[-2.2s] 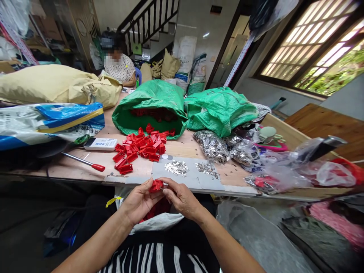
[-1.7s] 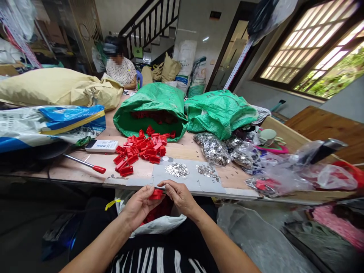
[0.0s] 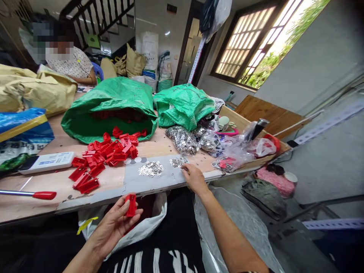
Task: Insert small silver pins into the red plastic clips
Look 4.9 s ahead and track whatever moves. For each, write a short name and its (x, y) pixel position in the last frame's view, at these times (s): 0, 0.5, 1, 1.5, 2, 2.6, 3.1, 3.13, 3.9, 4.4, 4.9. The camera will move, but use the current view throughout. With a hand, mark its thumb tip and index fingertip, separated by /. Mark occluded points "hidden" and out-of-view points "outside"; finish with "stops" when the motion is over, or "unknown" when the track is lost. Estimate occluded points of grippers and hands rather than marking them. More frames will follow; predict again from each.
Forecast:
red plastic clip: (131, 206) (134, 206) (135, 201) (131, 196) (130, 199) (132, 205) (134, 207) (134, 206) (126, 198) (126, 197) (125, 194)
small yellow-handled metal pick: (157, 182) (176, 174) (192, 168) (153, 190) (145, 194) (149, 191) (148, 194) (148, 195) (166, 175) (163, 174) (159, 172)
left hand: (132, 203)/(132, 195) (135, 203)/(132, 196) (139, 203)/(131, 194) (137, 200)/(133, 188) (135, 202)/(132, 190) (138, 207)/(137, 195) (138, 210)/(137, 197) (138, 210)/(137, 197) (130, 200)/(125, 192) (130, 199)/(127, 191) (130, 197)/(125, 188)
right hand: (182, 171)/(180, 169) (184, 166)/(182, 166) (187, 167)/(186, 166) (149, 192)/(148, 193) (140, 196)/(137, 198) (137, 201)/(145, 195) (138, 204)/(144, 197) (138, 205)/(144, 197) (160, 178)/(158, 177) (160, 174)/(159, 175) (152, 174)/(152, 176)

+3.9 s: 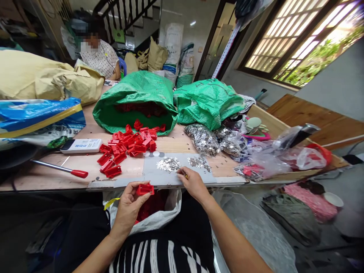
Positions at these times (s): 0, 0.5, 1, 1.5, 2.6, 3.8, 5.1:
red plastic clip: (146, 190) (146, 189) (145, 186) (146, 190) (148, 179) (149, 179) (148, 187)
small yellow-handled metal pick: (184, 174) (181, 172) (178, 170) (163, 182) (162, 182) (155, 184) hidden
left hand: (149, 192)/(145, 184) (150, 191)/(147, 183) (150, 189)/(145, 180) (151, 194)/(148, 183) (151, 184)/(152, 174) (151, 183)/(154, 176) (145, 183)/(149, 180)
right hand: (178, 175)/(176, 175) (178, 172)/(177, 173) (171, 171)/(170, 172) (155, 183)/(157, 184) (162, 185)/(158, 181) (158, 184)/(154, 184) (157, 190)/(151, 182)

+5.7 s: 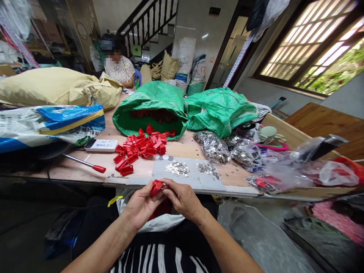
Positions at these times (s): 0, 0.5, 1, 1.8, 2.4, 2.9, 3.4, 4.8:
small yellow-handled metal pick: hidden hidden hidden hidden hidden (193, 172) (175, 188) hidden
left hand: (153, 183)/(158, 181) (153, 183)/(155, 183) (149, 198)/(147, 196) (160, 194)/(157, 182) (160, 194)/(159, 186) (161, 195)/(155, 187) (165, 198)/(163, 183) (171, 174)/(179, 171)
right hand: (165, 191)/(158, 182) (165, 183)/(158, 181) (168, 162)/(166, 158) (166, 194)/(159, 193) (190, 176)/(190, 177) (191, 174)/(191, 176) (167, 191)/(170, 187) (210, 176)/(208, 174)

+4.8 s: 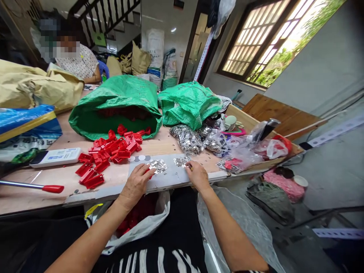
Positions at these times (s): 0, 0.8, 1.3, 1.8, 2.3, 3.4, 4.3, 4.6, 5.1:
red plastic clip: hidden (134, 183) (136, 187) (137, 191) (138, 192) (137, 197) (131, 193) (133, 195) (135, 197)
small yellow-handled metal pick: hidden (188, 175) (160, 184) (151, 187) (157, 185) (158, 190) (165, 178) (167, 175) (151, 186)
left hand: (148, 175)/(155, 169) (140, 186)/(135, 177) (139, 191)/(135, 182) (142, 194)/(139, 184) (142, 195)/(139, 184) (140, 202)/(136, 193) (135, 196)/(133, 188) (138, 199)/(135, 190) (139, 199)/(136, 191)
right hand: (186, 168)/(185, 166) (183, 175)/(182, 174) (158, 185)/(156, 185) (146, 190)/(142, 191) (146, 188)/(150, 187) (151, 192)/(152, 188) (167, 173)/(166, 174) (160, 175)/(160, 175) (142, 188)/(143, 188)

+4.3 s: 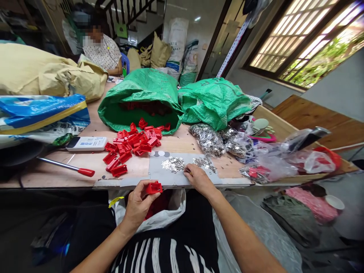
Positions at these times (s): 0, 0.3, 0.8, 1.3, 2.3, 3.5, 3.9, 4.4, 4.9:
red plastic clip: (154, 188) (156, 191) (157, 193) (159, 193) (159, 190) (155, 178) (156, 179) (156, 179) (153, 180)
small yellow-handled metal pick: (186, 178) (188, 175) (173, 185) (174, 185) (174, 183) (167, 184) (162, 184) (168, 180) (173, 175)
left hand: (158, 192)/(156, 183) (160, 195)/(158, 186) (161, 196)/(158, 186) (163, 196)/(161, 187) (163, 195)/(162, 184) (157, 185)/(161, 173) (158, 185)/(161, 175) (157, 185)/(160, 176) (157, 185)/(157, 176)
right hand: (186, 173)/(185, 173) (181, 175)/(180, 174) (165, 185)/(165, 185) (166, 185)/(167, 187) (168, 185)/(170, 186) (166, 186)/(162, 185) (166, 185)/(162, 185) (165, 184)/(162, 185) (173, 179)/(168, 175)

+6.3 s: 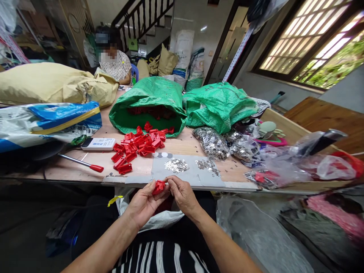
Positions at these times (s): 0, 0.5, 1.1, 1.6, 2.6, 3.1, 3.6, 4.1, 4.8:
red plastic clip: hidden hidden hidden hidden (156, 192) (158, 192) (161, 188) (161, 187) (165, 195)
small yellow-handled metal pick: hidden hidden hidden hidden hidden hidden (210, 179) (176, 189) (179, 191)
left hand: (156, 181)/(158, 181) (154, 180)/(151, 182) (152, 179)/(148, 183) (152, 198)/(152, 195) (161, 195)/(156, 185) (163, 196)/(156, 187) (165, 193)/(160, 183) (165, 193)/(163, 181) (166, 192)/(168, 191)
right hand: (169, 180)/(164, 183) (162, 181)/(163, 190) (159, 181)/(161, 189) (154, 163)/(151, 153) (195, 179)/(193, 177) (211, 171)/(212, 172) (202, 175)/(201, 176) (170, 189)/(170, 191) (173, 192)/(173, 192)

